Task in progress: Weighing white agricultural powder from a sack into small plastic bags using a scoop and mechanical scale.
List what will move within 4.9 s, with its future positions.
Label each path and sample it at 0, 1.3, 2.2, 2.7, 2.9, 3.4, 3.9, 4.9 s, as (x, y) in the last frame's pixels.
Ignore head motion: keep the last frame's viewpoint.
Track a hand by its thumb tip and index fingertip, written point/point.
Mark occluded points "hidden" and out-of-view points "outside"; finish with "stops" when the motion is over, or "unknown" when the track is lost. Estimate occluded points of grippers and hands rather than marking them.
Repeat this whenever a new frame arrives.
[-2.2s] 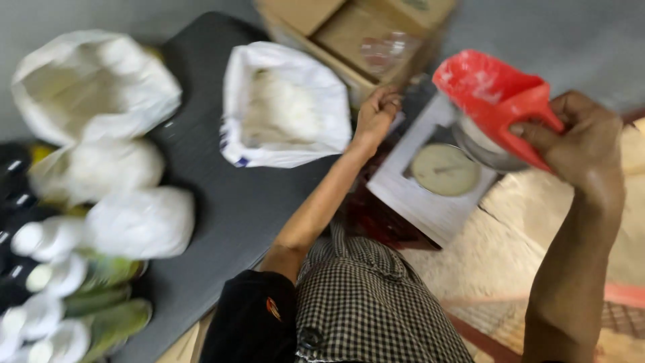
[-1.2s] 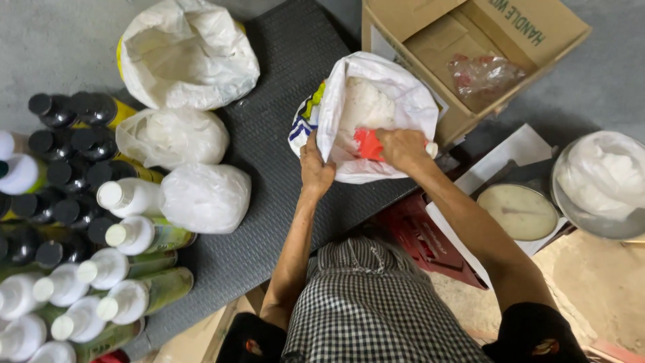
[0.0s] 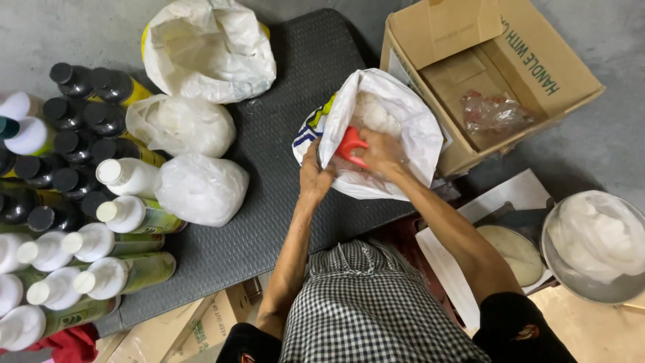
red plastic scoop: (353, 146) (551, 231) outside outside outside outside outside outside
white powder sack with blue stripes: (373, 134) (380, 146) (373, 135) stops
small clear bag of white powder: (599, 235) (599, 235) (604, 251) (608, 261) (608, 258) (604, 255) (596, 248) (590, 228)
left hand: (330, 166)/(319, 138) (454, 185)/(462, 161) (628, 230)/(613, 219) outside outside outside outside (617, 218)/(625, 204)
right hand: (351, 156)/(359, 145) (554, 271)/(576, 271) outside outside outside outside outside outside

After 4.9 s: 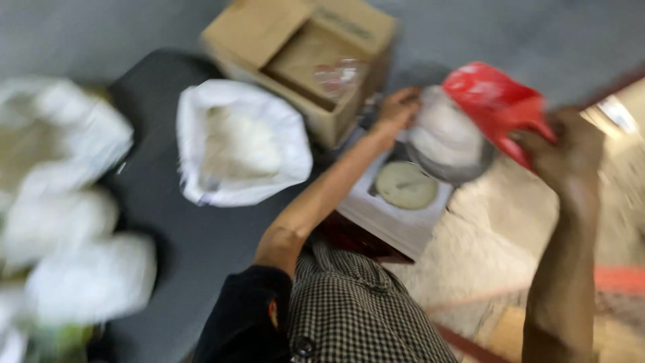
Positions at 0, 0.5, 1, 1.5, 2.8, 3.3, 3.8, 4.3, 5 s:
red plastic scoop: (499, 108) (315, 142) (228, 158) (236, 161) stops
small clear bag of white powder: (445, 129) (445, 129) (445, 129) (445, 129) (426, 124) (440, 122) (439, 119) (426, 135) (434, 145)
left hand: (419, 104)/(420, 92) (214, 151)/(225, 148) (220, 130)/(208, 113) (210, 110)/(229, 106) (471, 56)/(469, 59) (467, 46)/(469, 43) (471, 47)/(474, 41) (484, 93)/(487, 70) (463, 127)/(459, 120)
right hand: (520, 137)/(539, 137) (303, 153)/(311, 134) (234, 116)/(223, 128) (223, 131)/(222, 108) (459, 112)/(472, 101) (531, 80)/(536, 76) (435, 154)/(475, 96) (452, 107)/(459, 100) (479, 91)/(473, 76)

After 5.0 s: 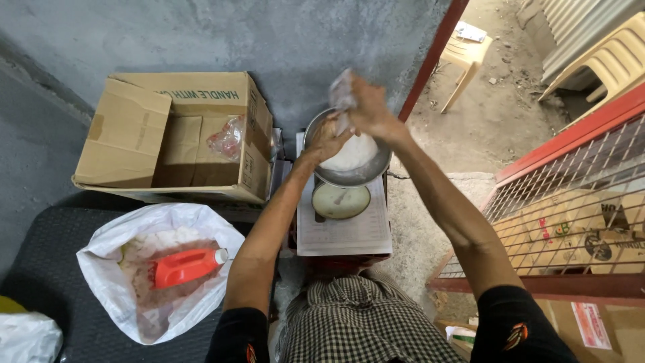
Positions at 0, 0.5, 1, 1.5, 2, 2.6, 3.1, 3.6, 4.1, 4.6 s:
small clear bag of white powder: (352, 148) (344, 149) (357, 148) (350, 150) (352, 152) (342, 151) (335, 157) (329, 161) (337, 160) (335, 158)
left hand: (357, 133)/(352, 126) (353, 136)/(349, 125) (352, 123)/(352, 121) (338, 149)/(339, 143) (335, 148)/(335, 143) (332, 130)/(330, 125) (329, 132)/(328, 126) (329, 132)/(329, 127) (334, 135)/(330, 129) (333, 134)/(334, 129)
right hand: (343, 106)/(331, 94) (396, 127)/(395, 131) (306, 143)/(309, 137) (376, 181)/(365, 177) (310, 139)/(308, 124) (335, 118)/(333, 118) (339, 138)/(339, 130) (332, 135)/(336, 130) (340, 130)/(352, 119) (338, 132)/(346, 122)

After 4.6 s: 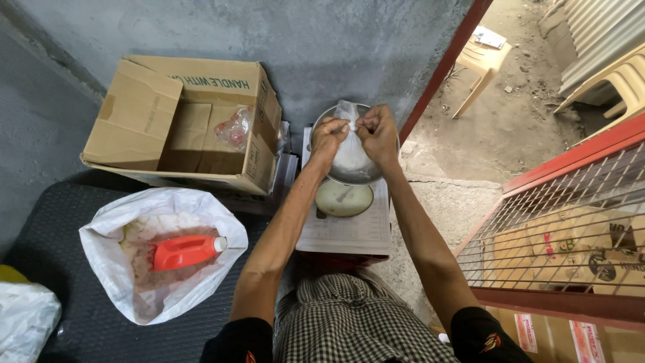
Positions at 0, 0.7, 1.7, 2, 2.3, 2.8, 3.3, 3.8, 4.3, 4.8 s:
small clear bag of white powder: (351, 152) (354, 151) (362, 141) (363, 142) (365, 135) (356, 139) (232, 251) outside outside outside
left hand: (351, 128)/(352, 123) (355, 131)/(351, 128) (359, 136)/(351, 131) (359, 147)/(347, 129) (366, 150)/(347, 126) (331, 150)/(323, 145) (214, 276)/(216, 233) outside outside outside
right hand: (356, 126)/(366, 117) (358, 129)/(363, 127) (369, 142)/(377, 121) (370, 146)/(372, 126) (372, 135)/(370, 124) (366, 114)/(367, 113) (241, 218)/(230, 207) outside outside outside/(52, 353)

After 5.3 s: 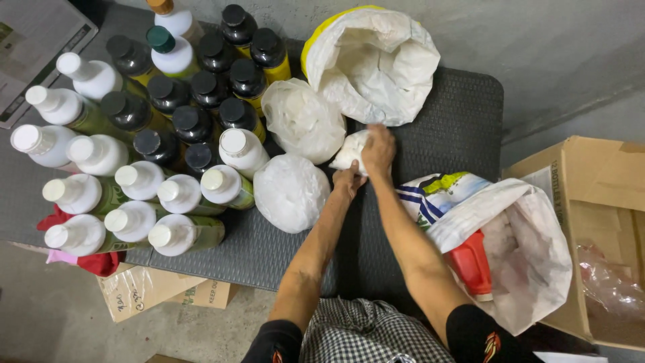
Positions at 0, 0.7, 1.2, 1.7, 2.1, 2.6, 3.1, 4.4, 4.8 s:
small clear bag of white powder: (353, 151) (359, 145) (359, 145) (359, 145) (337, 149) (335, 167) stops
white and yellow sack: (371, 65) (376, 51) (477, 65) (463, 80) (431, 125) stops
round white bundle of plastic bags: (291, 193) (291, 193) (291, 193) (291, 193) (275, 179) (242, 222) (239, 223) (233, 227) (224, 239)
empty clear plastic bag: hidden hidden hidden hidden hidden hidden hidden (290, 243) (296, 284)
left hand: (357, 163)/(355, 161) (353, 175)/(350, 169) (358, 173)/(355, 167) (327, 193)/(328, 179) (255, 209)/(230, 195) (242, 252)/(244, 248) (226, 260)/(230, 256) (233, 235)/(234, 225) (210, 250)/(215, 234)
right hand: (371, 136)/(370, 126) (417, 93)/(426, 93) (500, 107)/(499, 115) (472, 72)/(469, 78) (326, 147)/(332, 130) (254, 234)/(256, 212) (256, 236)/(249, 218) (330, 237)/(318, 225) (290, 238)/(296, 233)

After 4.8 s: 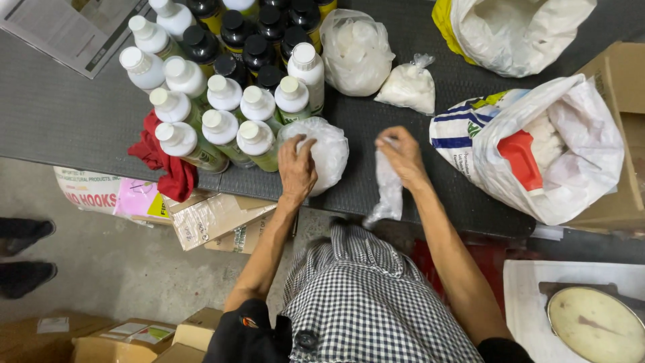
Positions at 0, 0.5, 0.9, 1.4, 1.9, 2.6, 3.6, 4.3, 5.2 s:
empty clear plastic bag: (388, 184) (339, 180) (361, 184) (401, 152) (418, 170) (475, 236) (503, 216) (502, 216) (527, 224)
left hand: (309, 155)/(314, 138) (320, 176)/(317, 169) (329, 158)/(324, 154) (376, 190)/(376, 148) (382, 137)/(386, 138) (496, 215)/(488, 215) (489, 196)/(490, 193) (513, 175)/(516, 177) (519, 199)/(526, 189)
right hand: (381, 139)/(385, 135) (314, 129)/(314, 129) (330, 152)/(329, 148) (430, 118)/(422, 122) (462, 187)/(458, 180) (478, 231)/(479, 232) (548, 241)/(546, 237) (515, 240)/(513, 235) (570, 243)/(565, 235)

